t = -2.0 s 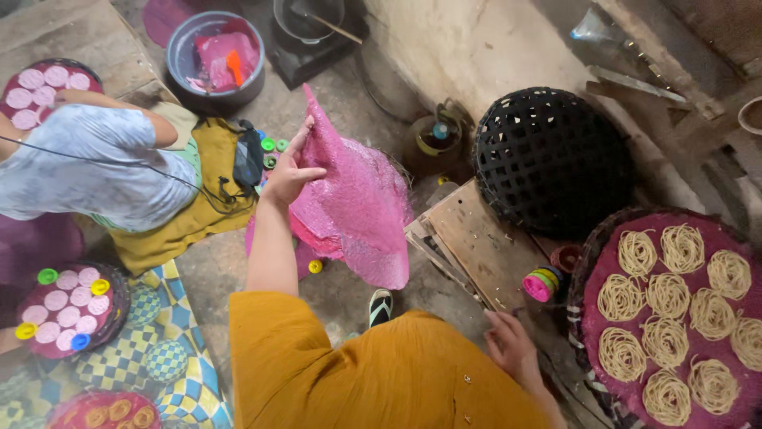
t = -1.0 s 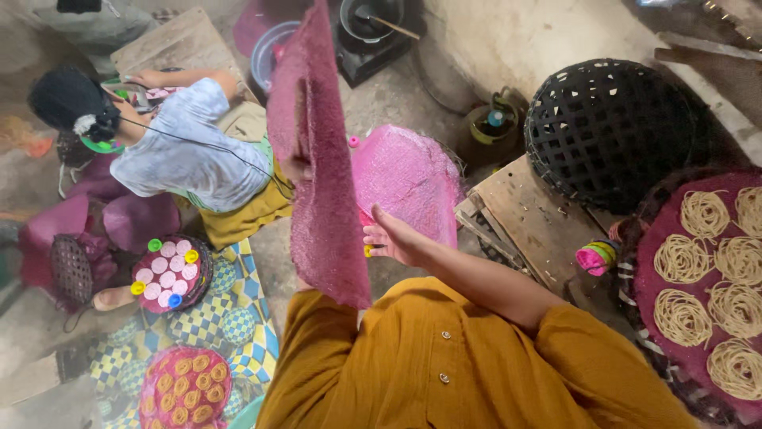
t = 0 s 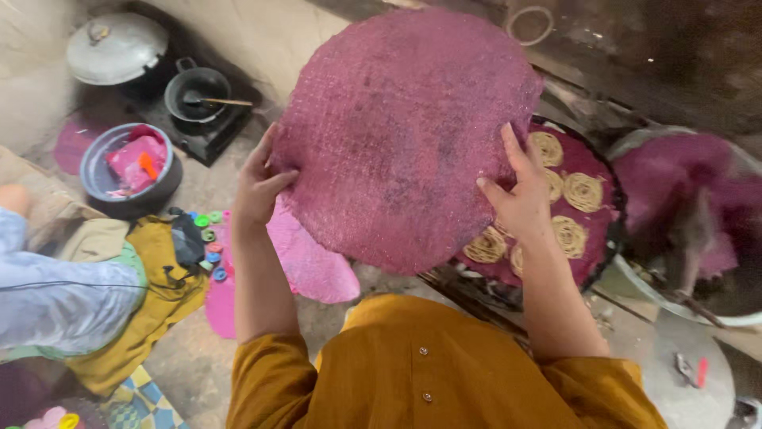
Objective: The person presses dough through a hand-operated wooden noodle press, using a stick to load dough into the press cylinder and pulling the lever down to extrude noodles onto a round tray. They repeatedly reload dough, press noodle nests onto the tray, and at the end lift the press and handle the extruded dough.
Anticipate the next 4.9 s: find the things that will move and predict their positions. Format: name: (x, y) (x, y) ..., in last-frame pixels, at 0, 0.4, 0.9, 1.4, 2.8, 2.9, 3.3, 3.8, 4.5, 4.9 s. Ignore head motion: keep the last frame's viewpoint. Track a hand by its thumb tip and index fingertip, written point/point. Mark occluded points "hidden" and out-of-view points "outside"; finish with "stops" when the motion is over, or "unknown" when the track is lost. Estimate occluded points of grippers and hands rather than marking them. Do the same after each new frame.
round purple mesh liner: (407, 137) (534, 132) (499, 199) (502, 204) (525, 204) stops
wooden noodle press plunger half: (691, 236) (691, 236) (691, 236) (691, 236) (592, 244) (580, 240) (591, 239) (576, 232) (565, 276) (554, 259)
wooden noodle press half with metal cylinder: hidden hidden hidden hidden (574, 254) (565, 252) (570, 249) (560, 245) (549, 276) (543, 263)
left hand: (298, 175)/(278, 118) (425, 143)/(422, 104) (434, 221)/(428, 191) (430, 235)/(425, 206) (499, 111)/(565, 101) (487, 115)/(547, 102) (515, 122)/(540, 101) (503, 115)/(520, 84) (570, 227)/(568, 245) (539, 247)/(548, 250)
right hand: (482, 180)/(504, 123) (652, 155)/(683, 91) (580, 198)/(593, 150) (623, 201)/(645, 165) (669, 308)/(620, 325) (639, 289)/(613, 311) (643, 294)/(642, 311) (639, 299)/(635, 276) (630, 341)/(622, 333) (625, 330)/(616, 314)

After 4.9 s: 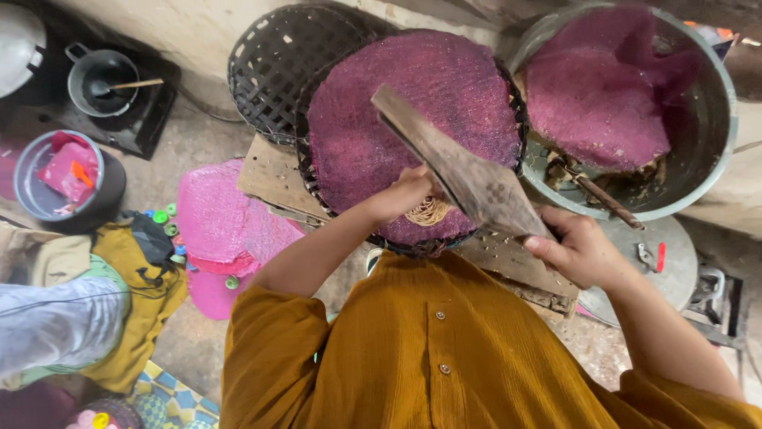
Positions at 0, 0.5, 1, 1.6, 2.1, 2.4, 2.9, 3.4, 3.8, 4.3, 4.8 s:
wooden noodle press plunger half: (474, 181) (417, 121) (260, 205) (266, 210) (581, 69) (673, 121) (722, 173) (619, 96) (587, 98) (581, 110) (589, 114)
wooden noodle press half with metal cylinder: (450, 191) (376, 205) (297, 220) (303, 222) (532, 112) (585, 157) (531, 152) (490, 83) (448, 87) (453, 98) (464, 101)
brown wooden dough stick: (604, 198) (604, 198) (604, 198) (604, 198) (604, 198) (604, 198) (604, 198) (590, 232) (621, 195) (670, 201) (622, 205)
left hand: (445, 174)/(459, 175) (428, 171)/(413, 119) (294, 186)/(287, 166) (291, 197)/(293, 176) (508, 134)/(509, 114) (552, 167)/(555, 155) (544, 181)/(572, 145) (534, 109)/(526, 79) (496, 111)/(484, 84) (506, 120)/(496, 94) (517, 118)/(510, 97)
right hand: (528, 242)/(526, 226) (476, 189)/(469, 195) (407, 182)/(412, 174) (451, 179)/(448, 176) (539, 76)/(582, 12) (662, 123)/(724, 56) outside (546, 200)/(571, 172) (623, 200)/(610, 200) (635, 203)/(636, 211) (552, 198)/(540, 195)

